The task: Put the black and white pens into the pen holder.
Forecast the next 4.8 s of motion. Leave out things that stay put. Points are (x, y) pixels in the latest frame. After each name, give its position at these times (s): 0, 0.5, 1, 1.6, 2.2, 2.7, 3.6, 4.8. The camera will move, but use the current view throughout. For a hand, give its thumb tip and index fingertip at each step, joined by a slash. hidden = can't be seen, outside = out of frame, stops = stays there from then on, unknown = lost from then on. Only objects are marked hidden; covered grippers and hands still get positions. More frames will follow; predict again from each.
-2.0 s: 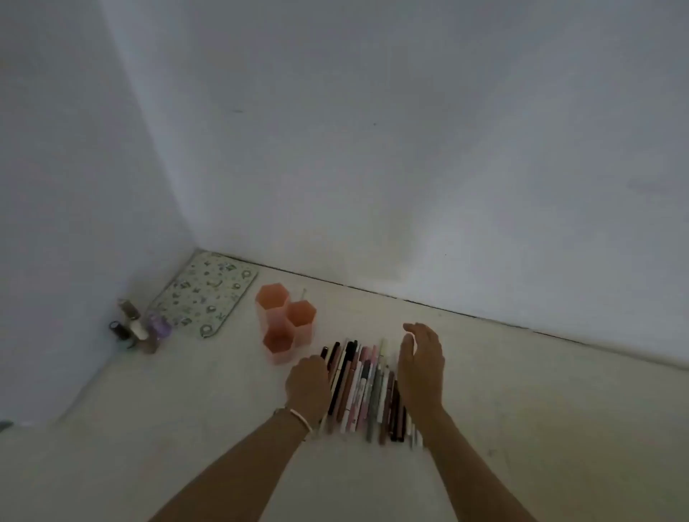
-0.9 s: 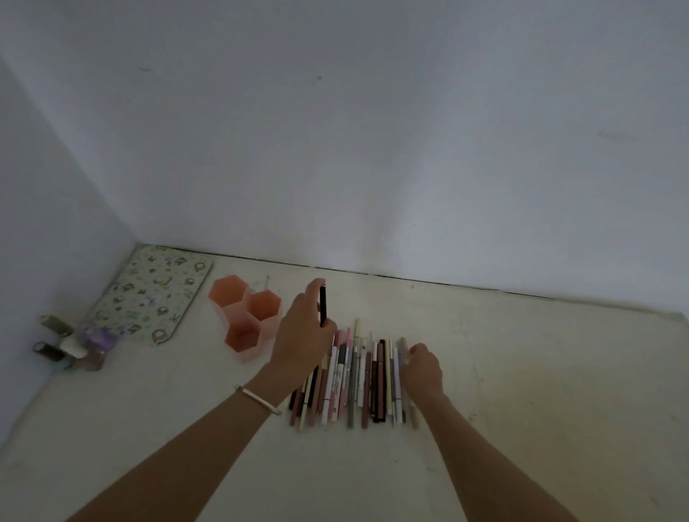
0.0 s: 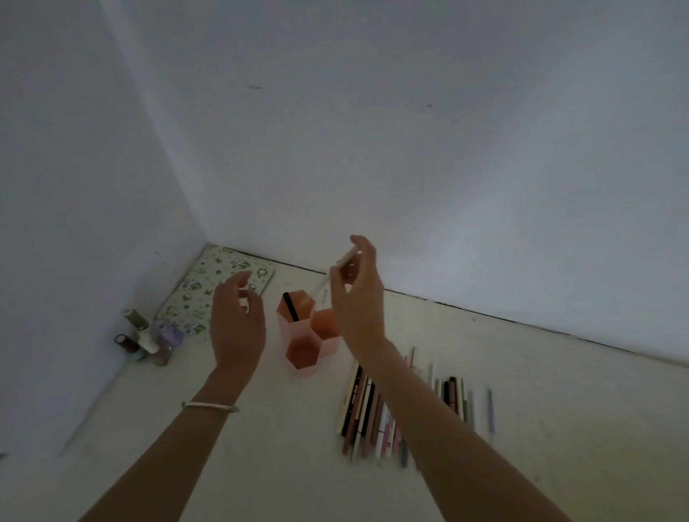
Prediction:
beige pen: (336, 270) (320, 284) (307, 295) stops
cream pen: (348, 396) (348, 396) (381, 372) (421, 344) (366, 294) (282, 293) hidden hidden
thin lavender pen: (491, 414) (491, 414) (491, 414) (520, 356) (542, 312) (423, 283) (311, 306) hidden
black pen with lettering: (352, 400) (352, 400) (352, 400) (352, 400) (352, 400) (352, 400) (352, 400) (421, 337)
white pen: (465, 434) (465, 434) (465, 434) (465, 434) (465, 434) (465, 434) (465, 434) (557, 429)
left hand: (247, 293)/(247, 274) (320, 304)/(320, 297) (346, 372)/(348, 369) (410, 351)/(409, 345) (356, 286)/(345, 242) (289, 296)/(288, 282) (354, 365)/(363, 359) (419, 345)/(419, 327)
right hand: (338, 267)/(346, 241) (370, 289)/(373, 258) (491, 354)/(490, 323) (550, 415)/(552, 391) (532, 329)/(549, 289) (430, 278)/(452, 240) (428, 305)/(424, 273) (566, 459)/(565, 428)

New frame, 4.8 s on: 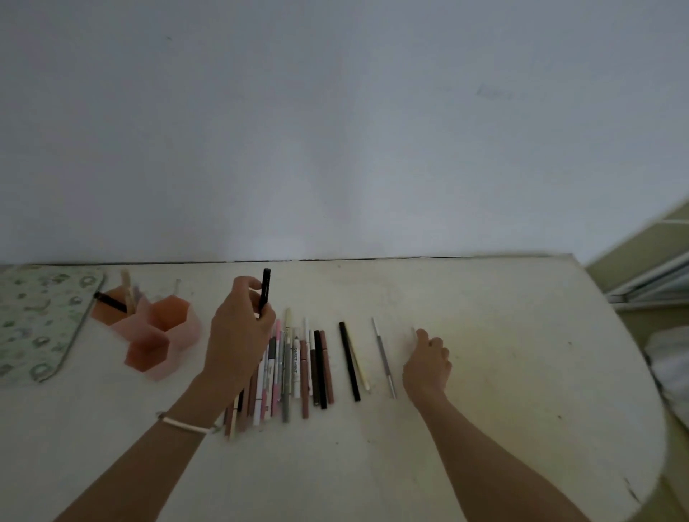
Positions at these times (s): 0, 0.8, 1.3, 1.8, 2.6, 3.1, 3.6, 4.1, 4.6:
black pen with lettering: (264, 296) (89, 287) (111, 303) stops
white pen: (416, 338) (181, 258) (113, 298) (97, 322) (97, 322) (97, 322) hidden hidden hidden
slim ivory pen: hidden hidden hidden hidden (204, 267) (196, 289) (76, 285) hidden hidden
long black pen: (350, 361) (350, 361) (350, 361) (350, 361) (350, 361) (340, 353) (241, 248) (120, 268) (134, 300)
left hand: (267, 304)/(261, 287) (95, 293)/(76, 267) (60, 341)/(71, 321) (227, 357)/(226, 362) (213, 273)/(199, 247) (206, 295)/(186, 260) (67, 280)/(49, 255) (38, 339)/(38, 316) (199, 350)/(206, 342)
right hand: (425, 360)/(422, 335) (204, 258)/(210, 216) (129, 291)/(123, 279) (292, 256)/(276, 235) (353, 321)/(352, 316) (337, 332)/(341, 340) (264, 232)/(277, 200) (131, 259)/(133, 233) (213, 255)/(199, 230)

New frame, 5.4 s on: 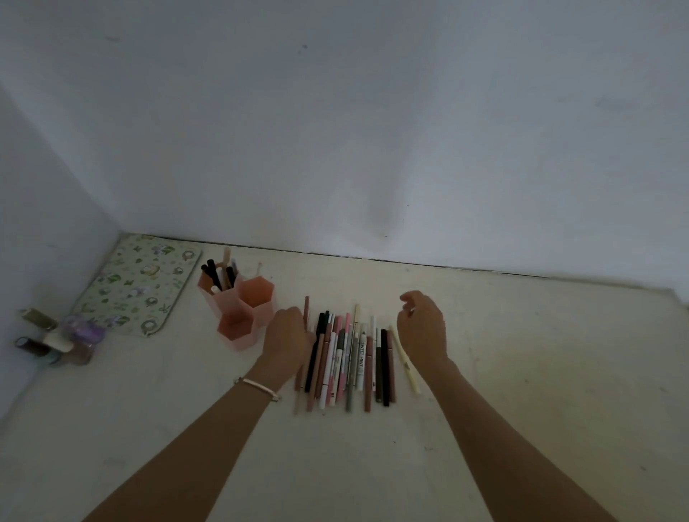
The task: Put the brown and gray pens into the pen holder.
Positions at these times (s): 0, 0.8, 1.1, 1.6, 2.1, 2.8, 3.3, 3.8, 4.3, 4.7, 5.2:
reddish brown pen: (303, 342) (192, 250) (197, 277) (202, 275) (202, 275) (202, 275) (202, 275) hidden hidden hidden hidden
pale yellow pen: (406, 361) (369, 236) (305, 240) (226, 276) (224, 278) (224, 278) hidden hidden hidden hidden hidden
thin gray and pink pen: hidden (271, 330) (271, 330) (271, 330) (271, 330) (314, 321) (350, 284) (163, 256) hidden hidden hidden
thin gray pen: (430, 353) (430, 353) (430, 353) (430, 353) (430, 353) (430, 353) (439, 340) (363, 237) (239, 242) (221, 265) hidden
left hand: (309, 332)/(301, 326) (201, 253)/(149, 211) (199, 282)/(196, 262) (230, 350)/(232, 335) (299, 337)/(297, 338) (307, 334)/(299, 335) (342, 303)/(340, 297) (194, 265)/(187, 264) (179, 302)/(166, 290) (227, 360)/(241, 361) (305, 352)/(295, 354)
right hand: (409, 314)/(403, 297) (376, 244)/(392, 203) (311, 243)/(327, 204) (229, 279)/(227, 264) (379, 275)/(366, 255) (397, 309)/(385, 297) (447, 360)/(451, 339) (371, 234)/(390, 190) (247, 243)/(262, 201) (250, 274)/(240, 245) (392, 258)/(382, 233)

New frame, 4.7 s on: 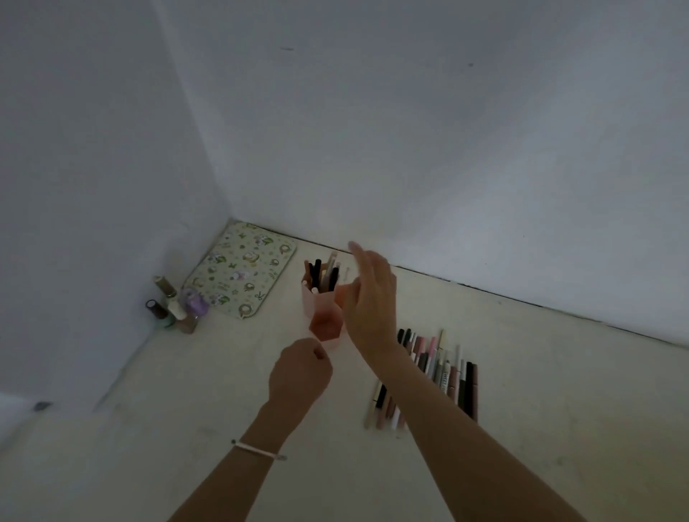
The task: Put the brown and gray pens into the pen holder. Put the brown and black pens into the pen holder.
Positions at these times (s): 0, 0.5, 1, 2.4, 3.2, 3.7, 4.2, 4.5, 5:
thin tan pen: (385, 390) (385, 390) (417, 341) (292, 249) hidden hidden hidden hidden hidden
brown pen: (475, 392) (475, 392) (475, 392) (433, 257) (324, 269) hidden hidden hidden hidden
thick black pen: (388, 362) (388, 362) (388, 362) (388, 362) (388, 362) (389, 342) (406, 307) (430, 275) (308, 250)
black pen: (468, 390) (468, 390) (468, 390) (468, 390) (468, 390) (468, 390) (468, 390) (466, 400) (476, 324)
left hand: (314, 359)/(325, 362) (385, 366)/(373, 366) (396, 347)/(390, 346) (297, 255)/(263, 217) (263, 284)/(265, 260) (383, 344)/(378, 336) (403, 317)/(399, 308) (432, 290)/(432, 276) (311, 250)/(304, 247)
right hand: (358, 281)/(350, 251) (507, 291)/(501, 262) (532, 337)/(525, 310) (441, 252)/(457, 220) (328, 281)/(323, 267) (458, 291)/(446, 269) (512, 340)/(503, 320) (474, 375)/(473, 369) (493, 300)/(497, 285)

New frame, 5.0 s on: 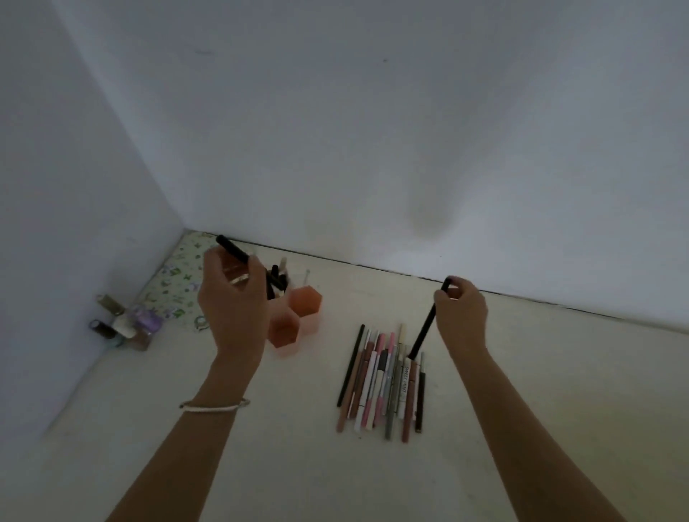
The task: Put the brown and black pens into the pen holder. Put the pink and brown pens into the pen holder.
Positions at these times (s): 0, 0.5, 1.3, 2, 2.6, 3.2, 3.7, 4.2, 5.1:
thick black pen: (244, 258) (256, 287) hidden hidden hidden hidden hidden hidden hidden
black pen: (430, 319) (315, 258) (285, 279) hidden hidden hidden hidden hidden hidden
slim black pen: (351, 365) (351, 365) (351, 365) (364, 292) (259, 268) hidden hidden hidden hidden
dark brown pen with silver cap: (420, 393) (420, 393) (420, 393) (420, 393) (421, 329) (297, 258) (269, 280) hidden hidden
pinkish brown pen: (350, 392) (350, 392) (350, 392) (350, 392) (350, 392) (350, 392) (350, 392) (349, 357) (352, 316)
left hand: (249, 258)/(242, 255) (233, 303)/(214, 277) (334, 348)/(335, 340) (363, 310)/(358, 305) (265, 267)/(218, 224) (213, 304)/(204, 272) (224, 333)/(229, 310) (351, 346)/(339, 355) (352, 287)/(347, 278)
right hand: (444, 293)/(449, 278) (328, 238)/(336, 220) (394, 281)/(388, 262) (445, 366)/(438, 353) (424, 314)/(431, 288) (318, 252)/(326, 224) (288, 301)/(277, 283) (433, 308)/(423, 285) (427, 349)/(432, 347)

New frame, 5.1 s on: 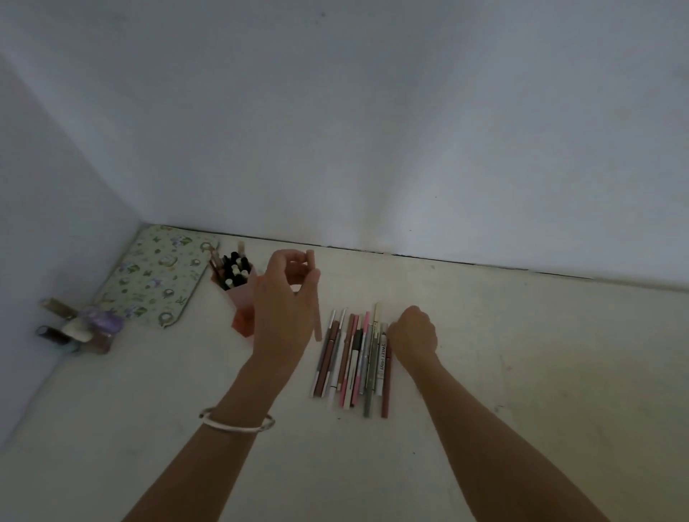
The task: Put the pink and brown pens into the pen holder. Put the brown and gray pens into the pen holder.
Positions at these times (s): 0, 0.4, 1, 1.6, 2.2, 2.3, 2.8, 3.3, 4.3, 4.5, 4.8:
pinkish brown pen: (314, 296) (188, 260) hidden hidden hidden hidden hidden hidden hidden hidden hidden
slim white pen: (390, 323) (341, 234) (257, 249) (232, 273) hidden hidden hidden hidden hidden hidden hidden
gray pen with silver cap: (322, 354) (322, 354) (322, 354) (322, 354) (322, 354) (336, 320) (323, 273) (249, 261) (261, 279) stops
rosy brown pen: (386, 378) (386, 378) (386, 378) (386, 378) (386, 378) (386, 378) (386, 378) (385, 303) (282, 280) stops
dark reddish brown pen: (326, 360) (326, 360) (326, 360) (326, 360) (326, 360) (326, 360) (326, 360) (326, 360) (326, 360) (326, 360) (332, 328)
left hand: (314, 267)/(308, 257) (177, 245)/(162, 226) (206, 276)/(198, 252) (179, 302)/(183, 279) (333, 331)/(322, 329) (334, 327)/(324, 331) (326, 258)/(324, 250) (253, 254)/(237, 223) (291, 337)/(301, 323) (319, 337)/(320, 329) (340, 325)/(332, 323)
right hand: (402, 324)/(408, 322) (362, 204)/(363, 189) (284, 226)/(284, 207) (238, 280)/(232, 272) (417, 279)/(402, 261) (429, 292)/(413, 276) (410, 347)/(413, 336) (400, 270)/(403, 250) (305, 258)/(300, 238) (367, 244)/(361, 226) (414, 273)/(405, 258)

